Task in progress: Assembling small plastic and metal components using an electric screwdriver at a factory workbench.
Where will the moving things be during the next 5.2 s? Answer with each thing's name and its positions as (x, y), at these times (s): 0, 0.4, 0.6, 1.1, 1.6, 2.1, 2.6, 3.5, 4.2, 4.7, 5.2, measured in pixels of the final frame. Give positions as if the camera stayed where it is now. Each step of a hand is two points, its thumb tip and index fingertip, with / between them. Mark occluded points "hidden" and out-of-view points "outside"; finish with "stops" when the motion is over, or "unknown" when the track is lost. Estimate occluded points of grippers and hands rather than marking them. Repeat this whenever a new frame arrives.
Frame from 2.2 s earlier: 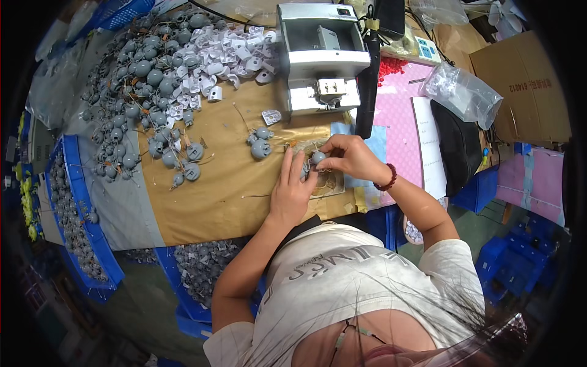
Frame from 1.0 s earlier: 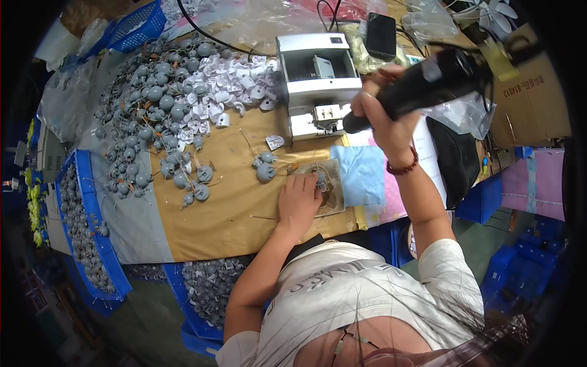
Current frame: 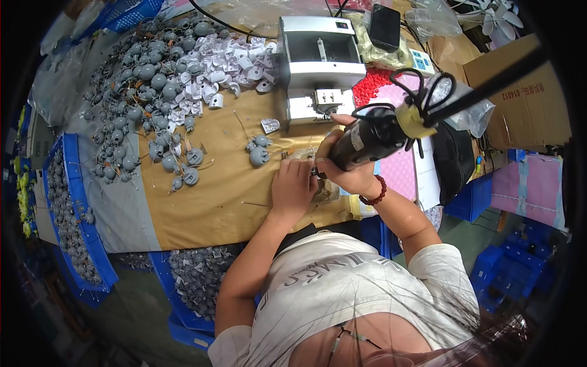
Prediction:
black electric screwdriver: (365, 140) (372, 181) (371, 175) (369, 93) (362, 93) stops
gray round plastic part with wires: (311, 171) (313, 169) (313, 169) (313, 172) (312, 170) (241, 282) hidden hidden hidden hidden hidden
gray round plastic part with wires: (259, 156) (259, 156) (259, 156) (259, 156) (259, 156) (259, 156) (259, 154) (259, 150) (298, 199) (303, 205) (294, 195)
small white plastic plate: (270, 126) (270, 126) (270, 126) (270, 126) (270, 126) (270, 126) (271, 126) (309, 172) stops
left hand: (312, 179)/(311, 163) (312, 181)/(312, 165) (312, 180)/(311, 165) (312, 182)/(311, 167) (311, 182)/(309, 169) (239, 287)/(236, 280) (269, 131)/(266, 119) (293, 176)/(292, 155) (292, 201)/(295, 198) (309, 208)/(308, 198) (302, 202)/(304, 194)
right hand: (319, 160)/(331, 117) (323, 180)/(334, 159) (321, 178)/(326, 158) (362, 125)/(374, 105) (314, 140)/(310, 139) (371, 121)/(368, 123) (361, 117)/(358, 108) (317, 183)/(317, 176) (317, 193)/(315, 167) (323, 187)/(315, 177) (324, 191)/(314, 175)

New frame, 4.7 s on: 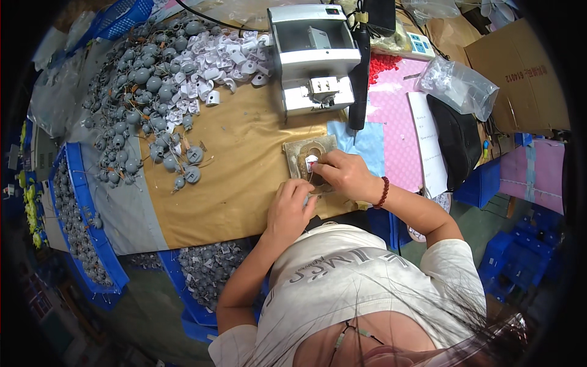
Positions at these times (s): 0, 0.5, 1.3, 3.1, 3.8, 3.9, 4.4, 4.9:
black electric screwdriver: (360, 79) (360, 79) (360, 79) (368, 77) (344, 53) (356, 62) (365, 126) (375, 165)
gray round plastic part with wires: (305, 197) (296, 187) (282, 172) (316, 161) stops
left hand: (312, 199)/(310, 189) (305, 194)/(306, 186) (305, 187)/(313, 166) (314, 171)/(313, 153) stops
right hand: (325, 177)/(316, 168) (326, 182)/(315, 166) (350, 167)/(344, 154) (357, 83)/(368, 69) (310, 78)/(319, 46) (312, 101)/(322, 77) (317, 149)/(326, 103) (323, 170)/(327, 147)

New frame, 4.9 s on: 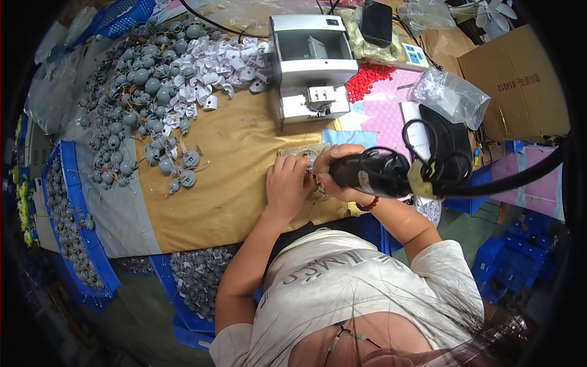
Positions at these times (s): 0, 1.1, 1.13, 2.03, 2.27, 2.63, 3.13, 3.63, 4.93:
black electric screwdriver: (370, 172) (355, 91) stops
small white plastic plate: (210, 103) (210, 103) (210, 103) (210, 103) (208, 103) (226, 118) (304, 169) stops
gray round plastic part with wires: (191, 159) (191, 159) (191, 159) (191, 159) (191, 159) (191, 159) (191, 159) (187, 159) (298, 180)
tiny red plastic piece: hidden hidden hidden hidden hidden (382, 96) (350, 129) (307, 171) hidden
left hand: (306, 178)/(308, 160) (306, 180)/(306, 165) (307, 180)/(306, 165) (223, 244)/(220, 235) (210, 126)/(211, 117) (227, 123)/(229, 111) (304, 181)/(297, 167) (196, 153)/(189, 150) (300, 187)/(296, 171)
right hand: (319, 176)/(324, 154) (307, 140)/(304, 139) (307, 138)/(304, 138) (366, 106)/(364, 98) (362, 104)/(362, 98) (379, 104)/(377, 98) (313, 179)/(313, 172) (314, 179)/(312, 166) (324, 184)/(309, 173)

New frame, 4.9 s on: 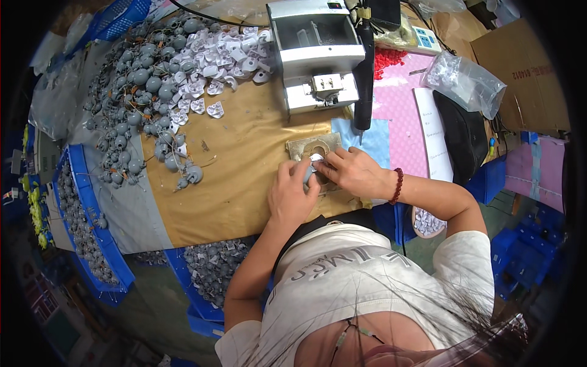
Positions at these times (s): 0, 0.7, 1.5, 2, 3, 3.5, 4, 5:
black electric screwdriver: (364, 79) (364, 79) (364, 79) (364, 79) (381, 29) (365, 100) (372, 136) (387, 80)
gray round plastic part with wires: (307, 172) (300, 170) (312, 166) (321, 161) (322, 158) (320, 159) stops
left hand: (310, 180)/(305, 163) (304, 184)/(316, 166) (310, 183)/(315, 170) (312, 172)/(312, 161) (317, 169)/(316, 153) stops
right hand: (335, 177)/(319, 165) (355, 166)/(346, 154) (325, 170)/(319, 158) (324, 166)/(312, 151) (330, 46)/(344, 16) (321, 133)/(327, 92) (325, 158)/(326, 126) (365, 94)/(375, 77)

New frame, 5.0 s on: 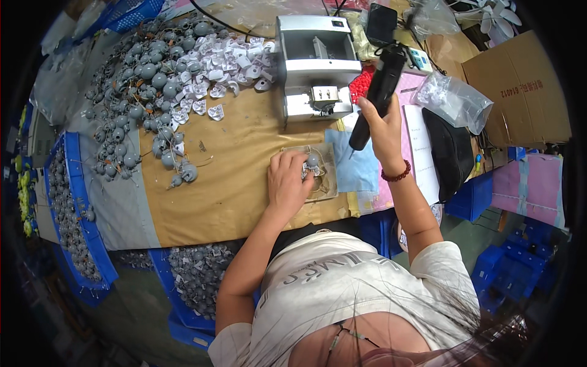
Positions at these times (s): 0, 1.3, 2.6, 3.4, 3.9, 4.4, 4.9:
black electric screwdriver: (379, 95) (358, 91) stops
gray round plastic part with wires: (309, 166) (236, 252) hidden hidden hidden hidden hidden
small white plastic plate: (216, 112) (216, 112) (312, 181) (311, 169) stops
gray round plastic part with wires: (188, 172) (188, 172) (188, 172) (190, 170) (182, 169) (253, 205) (229, 185)
tangled bunch of gray wired parts: hidden hidden (166, 143) (166, 143) (181, 138) (225, 152) (244, 151)
tiny red plastic piece: hidden hidden (323, 164) (308, 169) stops
left hand: (309, 176)/(307, 159) (238, 258)/(233, 249) (307, 184)/(309, 174) (191, 167)/(183, 167) (172, 157)/(174, 160) (263, 194)/(259, 194) (222, 167)/(217, 171)
right hand: (358, 106)/(368, 92) (361, 112)/(357, 115) (325, 167)/(330, 161) (317, 178)/(313, 164) (315, 165)/(313, 154) (308, 166)/(304, 156) (303, 158)/(298, 150)

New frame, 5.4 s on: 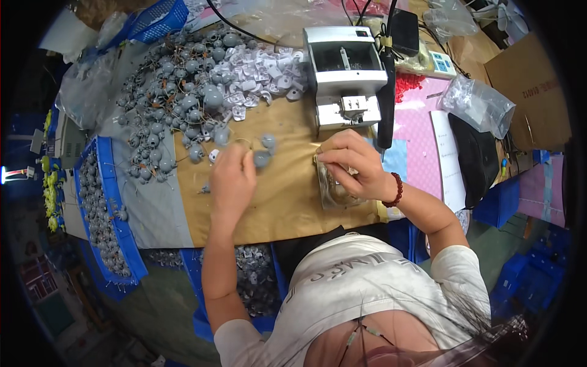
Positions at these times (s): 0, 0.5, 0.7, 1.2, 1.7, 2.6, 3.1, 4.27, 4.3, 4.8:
gray round plastic part with wires: (258, 183) (250, 177) (274, 186) (298, 214) (322, 241) (297, 179) (332, 202) (322, 184) stops
tangled bunch of gray wired parts: (262, 156) (254, 153) (253, 162) (263, 171) (273, 180) (276, 183) stops
left hand: (247, 155)/(242, 161) (260, 161)/(258, 165) (294, 180)/(289, 182) (284, 171)/(274, 176) (338, 245)/(330, 226) (316, 191)/(300, 168) (341, 208)/(335, 190) (334, 195)/(340, 178) stops
right hand: (328, 167)/(322, 160) (324, 168)/(317, 157) (316, 183)/(302, 164) (297, 177)/(291, 170) (353, 223)/(348, 218) (330, 160)/(322, 158) (353, 196)/(344, 185) (371, 179)/(360, 167) (375, 175)/(365, 163) (373, 170)/(374, 160)

